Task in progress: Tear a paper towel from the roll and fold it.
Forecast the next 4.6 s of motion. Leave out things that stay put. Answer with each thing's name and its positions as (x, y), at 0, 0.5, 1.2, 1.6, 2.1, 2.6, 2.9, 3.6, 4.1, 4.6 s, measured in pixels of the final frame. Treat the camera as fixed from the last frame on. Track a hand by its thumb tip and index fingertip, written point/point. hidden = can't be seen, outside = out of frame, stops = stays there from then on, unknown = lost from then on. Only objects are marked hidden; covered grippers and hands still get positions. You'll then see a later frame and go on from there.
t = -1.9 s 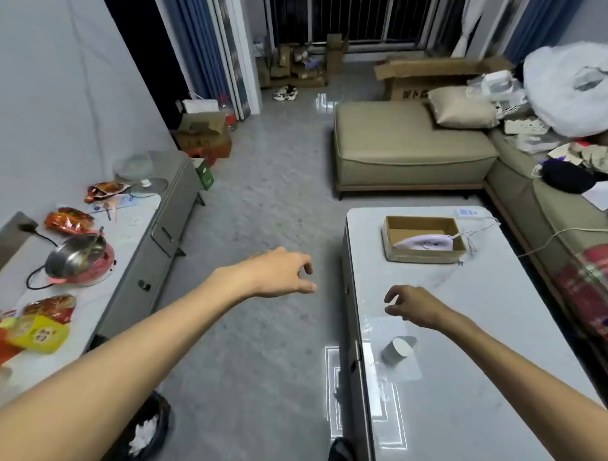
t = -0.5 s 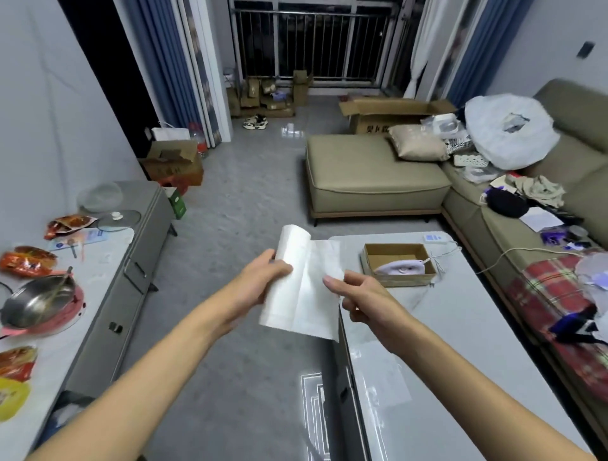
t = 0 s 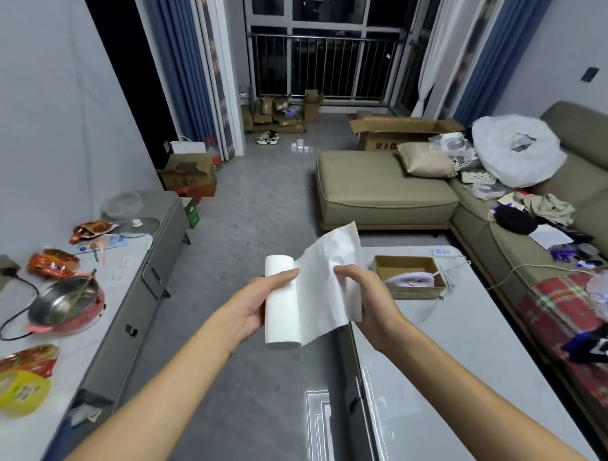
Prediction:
white paper towel roll: (281, 300) (286, 278) (285, 240) (281, 264) (290, 242) (279, 263) (269, 262) (288, 235) (267, 254) (272, 249)
white paper towel sheet: (330, 282) (352, 282) (332, 277) (345, 261) (350, 302) (319, 283) (325, 262) (329, 303) (316, 274) (317, 277)
left hand: (302, 274)/(300, 276) (306, 269)/(294, 261) (305, 225)/(299, 227) (300, 252)/(296, 248) (314, 230)/(310, 220) (289, 238)/(293, 245) (293, 256)/(288, 249) (312, 237)/(311, 223) (286, 228)/(288, 230) (289, 228)/(291, 230)
right hand: (335, 266)/(324, 268) (391, 270)/(385, 269) (317, 234)/(316, 240) (359, 221)/(374, 224) (347, 255)/(341, 236) (309, 233)/(309, 243) (343, 235)/(327, 241) (323, 259)/(311, 240) (325, 250)/(313, 252) (329, 282)/(321, 273)

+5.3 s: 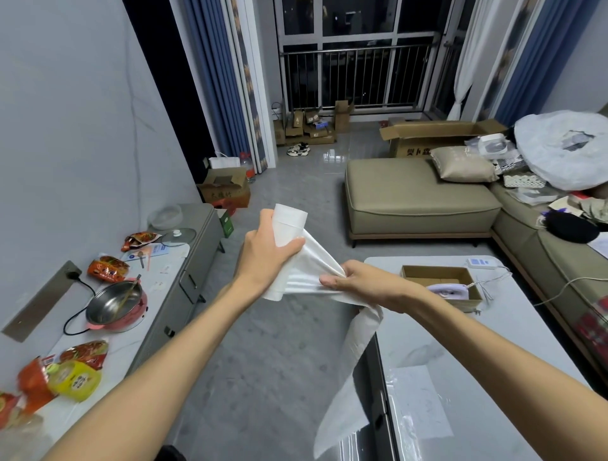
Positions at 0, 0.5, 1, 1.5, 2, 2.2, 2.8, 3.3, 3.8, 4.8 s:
white paper towel roll: (284, 249) (279, 253) (327, 268) (364, 277) (435, 344) (431, 357) (420, 375) stops
white paper towel sheet: (353, 333) (380, 319) (364, 249) (376, 237) (380, 297) (379, 310) (376, 312) (362, 287) (292, 275) (294, 266)
left hand: (303, 239)/(280, 224) (307, 249)/(304, 240) (352, 272)/(350, 260) (385, 287)/(385, 267) (374, 290)/(374, 280) (371, 303)/(372, 292) (362, 298)/(371, 285) (333, 250)/(333, 259) (278, 234)/(273, 220) (265, 241)/(259, 223)
right hand: (317, 280)/(340, 296) (368, 256)/(367, 256) (356, 229)/(361, 218) (373, 267)/(372, 263) (428, 342)/(434, 336) (429, 360)/(434, 350) (398, 339)/(386, 323) (361, 252)/(358, 259) (328, 240)/(325, 243) (323, 233)/(324, 221)

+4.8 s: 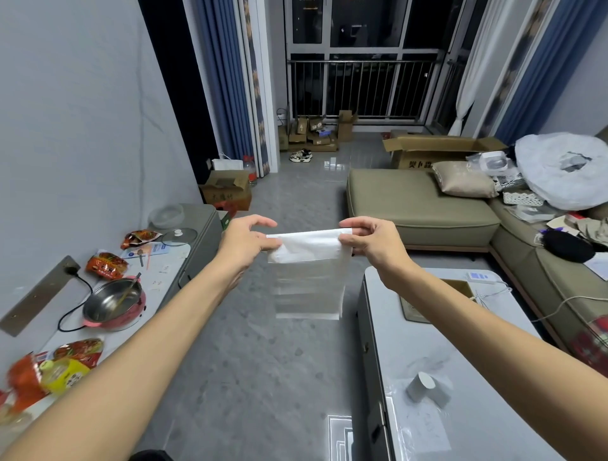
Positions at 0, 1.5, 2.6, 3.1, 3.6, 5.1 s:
white paper towel sheet: (309, 271) (315, 283) (302, 263) (300, 258) (265, 288) (269, 167)
left hand: (281, 245)/(276, 227) (284, 252)/(287, 253) (278, 238)/(278, 235) (277, 217)/(280, 227) (264, 269)/(261, 272) (244, 153)/(244, 152)
right hand: (339, 239)/(340, 228) (332, 237)/(326, 248) (337, 242)/(340, 245) (322, 249)/(316, 243) (294, 277)/(291, 272) (272, 159)/(276, 164)

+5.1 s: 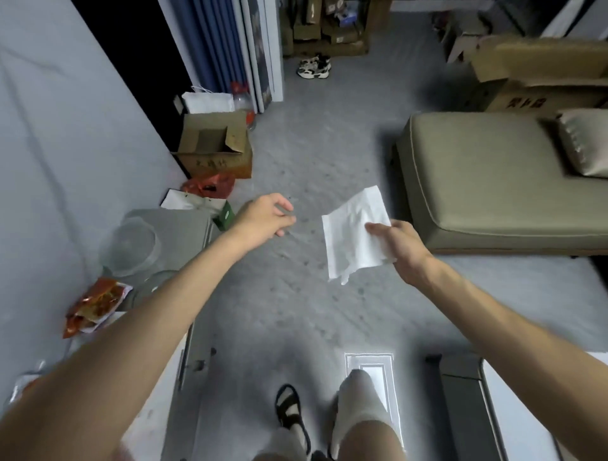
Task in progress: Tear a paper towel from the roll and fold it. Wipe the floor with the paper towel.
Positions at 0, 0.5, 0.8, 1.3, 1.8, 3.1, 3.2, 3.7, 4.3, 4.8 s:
white paper towel sheet: (356, 235) (350, 134) (360, 90) (352, 127) (377, 151) (355, 170) (358, 171) (345, 169) (339, 159) (370, 169)
left hand: (297, 212)/(294, 207) (321, 114)/(316, 114) (329, 70)/(325, 72) (334, 118)/(333, 118) (346, 165)/(345, 163) (347, 176)/(349, 170) (347, 176)/(349, 171) (336, 167)/(335, 163) (327, 170)/(327, 167) (327, 170)/(325, 168)
right hand: (367, 220)/(368, 223) (356, 126)/(355, 131) (363, 79)/(362, 85) (360, 125)/(360, 130) (369, 159)/(372, 158) (350, 171)/(353, 173) (359, 170)/(361, 172) (340, 169)/(342, 171) (338, 157)/(339, 159) (365, 168)/(367, 170)

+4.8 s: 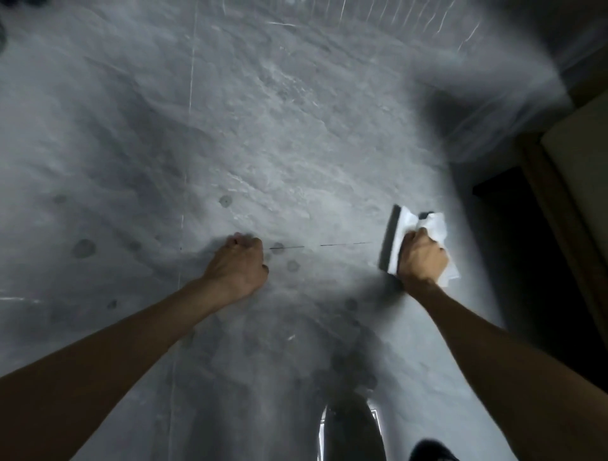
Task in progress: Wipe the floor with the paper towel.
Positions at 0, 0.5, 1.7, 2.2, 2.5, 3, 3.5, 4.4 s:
white paper towel sheet: (421, 244) (436, 276) (411, 263) (296, 276) (276, 196) (305, 173) (241, 186) (56, 244)
left hand: (261, 261)/(253, 246) (254, 272)/(252, 260) (246, 280)/(237, 251) (214, 264)/(223, 255) (186, 288)/(187, 272) (176, 277)/(183, 269) (26, 271)/(20, 269) (9, 265)/outside
right hand: (404, 237)/(408, 244) (426, 269)/(431, 280) (401, 255)/(408, 266) (303, 258)/(311, 262) (274, 186)/(278, 189) (288, 179)/(295, 179) (233, 173)/(244, 175) (67, 232)/(67, 230)

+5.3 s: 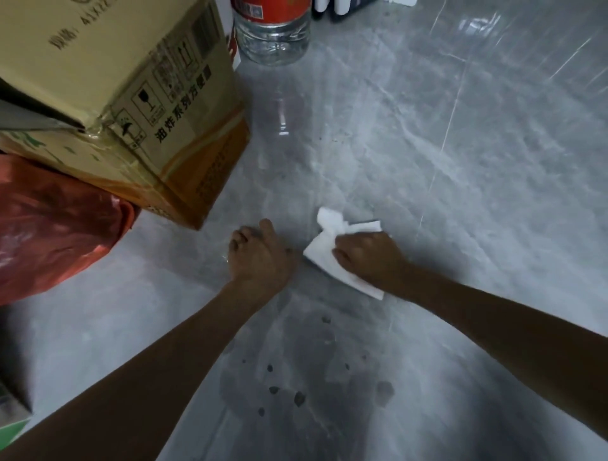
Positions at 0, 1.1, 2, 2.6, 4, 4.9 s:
white paper towel sheet: (345, 249) (332, 240) (471, 308) (589, 406) (602, 438) outside
left hand: (285, 248)/(265, 231) (292, 246)/(254, 195) (328, 302)/(320, 267) (479, 352)/(481, 314) (516, 420)/(533, 340) outside/(505, 432)
right hand: (346, 242)/(353, 251) (338, 243)/(332, 222) (474, 326)/(466, 293) (600, 415)/(583, 379) outside/(606, 417) outside

